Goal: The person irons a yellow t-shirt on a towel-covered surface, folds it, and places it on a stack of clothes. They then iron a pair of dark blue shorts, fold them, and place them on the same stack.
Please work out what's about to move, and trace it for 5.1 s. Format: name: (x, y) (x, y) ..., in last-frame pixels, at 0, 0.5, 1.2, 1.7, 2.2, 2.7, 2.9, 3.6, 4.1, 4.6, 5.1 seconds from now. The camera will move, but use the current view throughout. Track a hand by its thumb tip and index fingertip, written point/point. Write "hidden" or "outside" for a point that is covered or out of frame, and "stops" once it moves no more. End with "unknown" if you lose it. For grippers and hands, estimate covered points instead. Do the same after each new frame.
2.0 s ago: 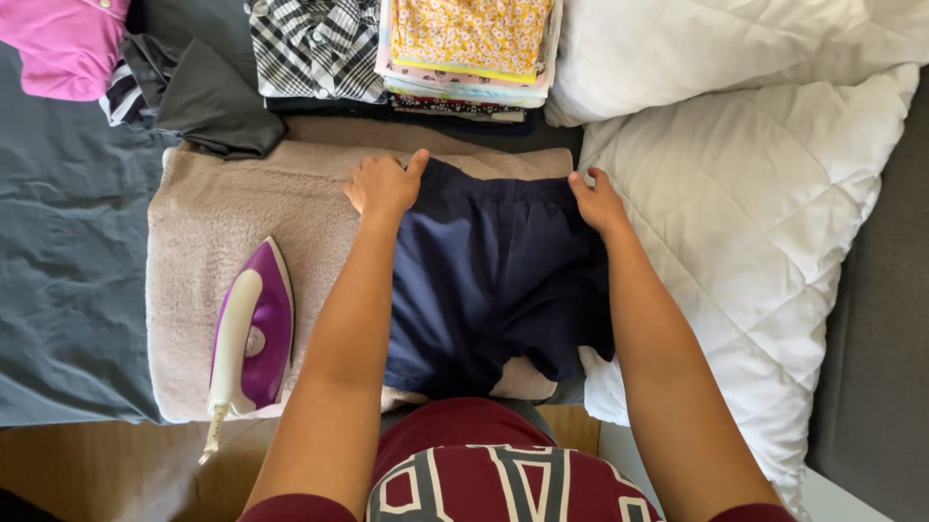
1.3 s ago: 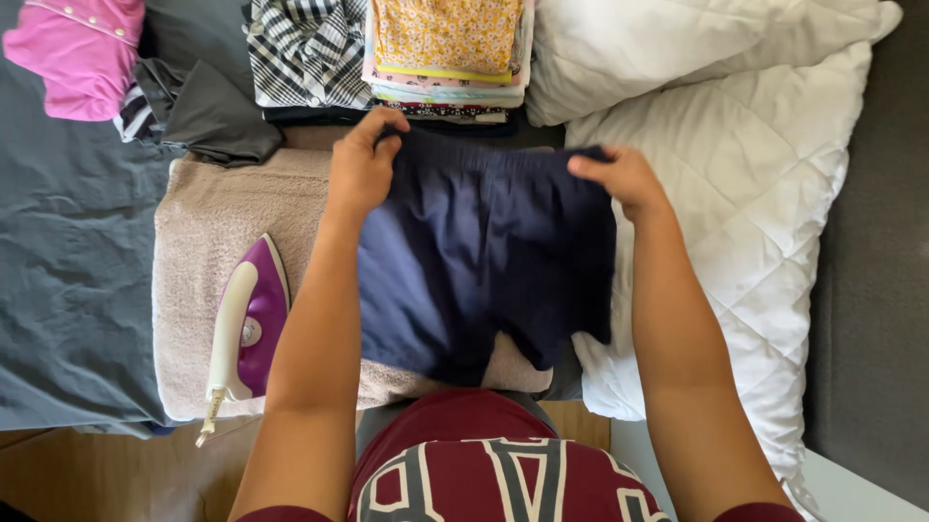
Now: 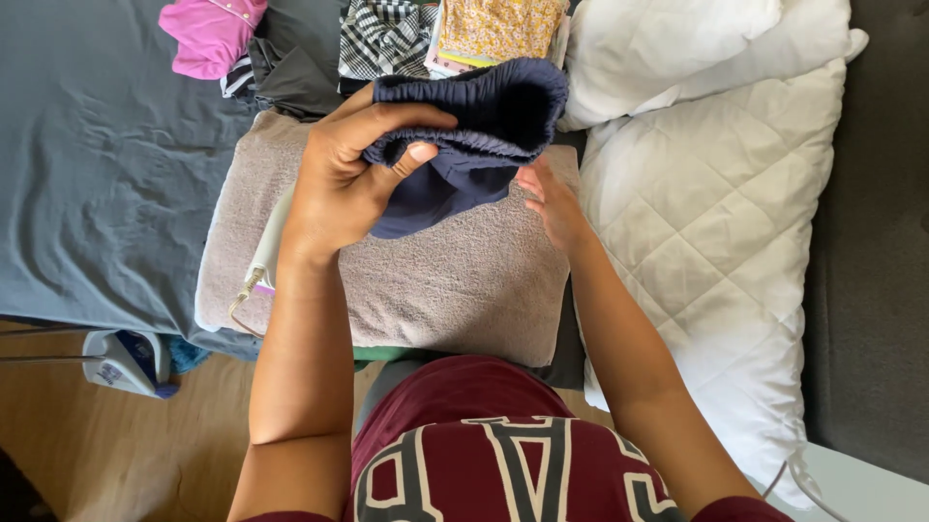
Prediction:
dark blue shorts: (457, 157) (417, 187) (437, 198) (443, 211) (450, 226) (454, 222) (451, 221) (448, 239) (470, 238) (473, 234) (473, 223)
left hand: (442, 157)/(447, 122) (405, 185)/(408, 155) (374, 192)/(368, 157) (376, 113)/(358, 67) (405, 262)/(373, 260) (416, 289)/(393, 287) (420, 295)/(399, 270) (396, 309)/(384, 278) (437, 317)/(435, 307) (429, 317)/(428, 310) (423, 300)/(419, 305)
right hand: (545, 162)/(513, 169) (496, 167)/(473, 169) (544, 238)/(543, 204) (575, 269)/(561, 259) (524, 248)/(540, 231) (543, 246)/(547, 232) (554, 249)/(550, 232) (523, 225)/(516, 216) (425, 162)/(431, 135) (444, 155)/(416, 125) (473, 123)/(462, 111)

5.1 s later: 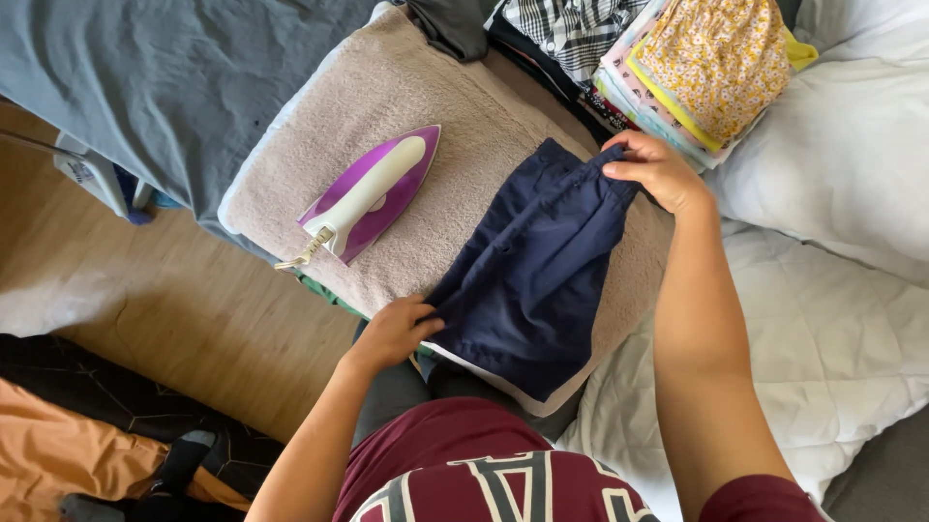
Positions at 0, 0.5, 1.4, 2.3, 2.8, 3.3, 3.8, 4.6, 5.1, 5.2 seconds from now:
dark blue shorts: (534, 268) (518, 273) (674, 232) (518, 272) (535, 287) (561, 309) (552, 301) stops
purple and white iron: (370, 196) (370, 196) (370, 196) (370, 196) (370, 196) (370, 196) (370, 196) (367, 187) (506, 230) (511, 248)
left hand: (442, 323)/(434, 319) (412, 319)/(407, 321) (417, 226)/(430, 201) (441, 310)/(466, 291) (479, 332)/(493, 290) (535, 237)/(538, 187) (442, 344)/(462, 292) (385, 172)/(358, 114) (501, 217)/(512, 180) (512, 235)/(527, 205)
right hand: (599, 171)/(595, 148) (553, 155)/(549, 143) (773, 225)/(810, 199) (630, 293)/(617, 301) (645, 294)/(621, 288) (607, 335)/(670, 340) (517, 327)/(562, 293) (456, 340)/(469, 292) (537, 317)/(560, 294) (524, 315)/(557, 285)

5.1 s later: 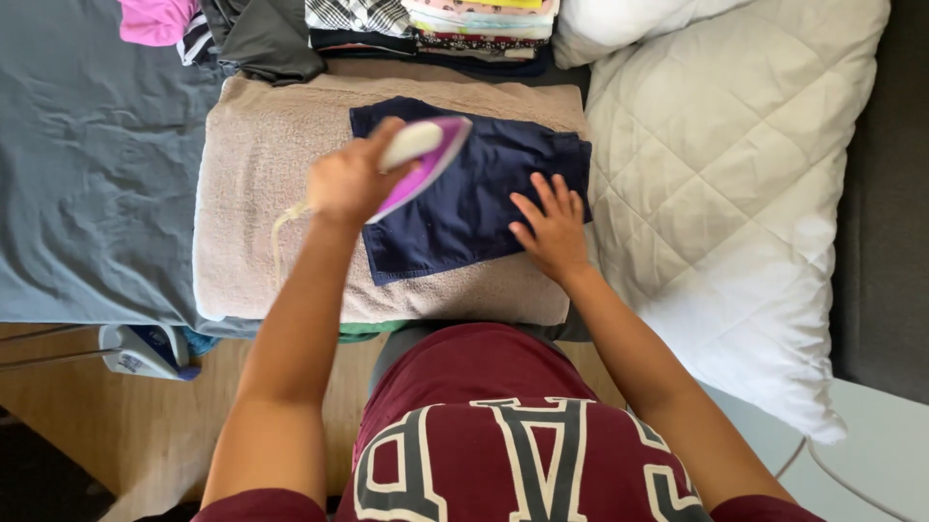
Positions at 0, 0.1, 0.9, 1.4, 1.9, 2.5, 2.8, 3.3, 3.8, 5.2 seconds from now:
dark blue shorts: (464, 188) (464, 188) (464, 188) (464, 188) (464, 188) (464, 188) (455, 194) (468, 165) (441, 164) (441, 205)
purple and white iron: (406, 167) (426, 179) (461, 220) (338, 225) (434, 215) (292, 213) (275, 202) (275, 202) (275, 202) (321, 233)
left hand: (410, 165)/(395, 129) (434, 174)/(424, 140) (489, 204)/(494, 170) (339, 193)/(326, 167) (466, 191)/(468, 163) (311, 160)/(288, 143) (383, 136)/(377, 92) (365, 117)/(360, 105) (352, 248)/(354, 241) (324, 201)/(314, 169)
right hand: (513, 226)/(514, 193) (503, 233)/(508, 188) (497, 240)/(515, 174) (495, 240)/(509, 177) (489, 223)/(493, 182) (526, 155)/(527, 121) (535, 165)/(533, 122) (581, 152)/(564, 113) (585, 191)/(559, 188) (548, 192)/(565, 188)

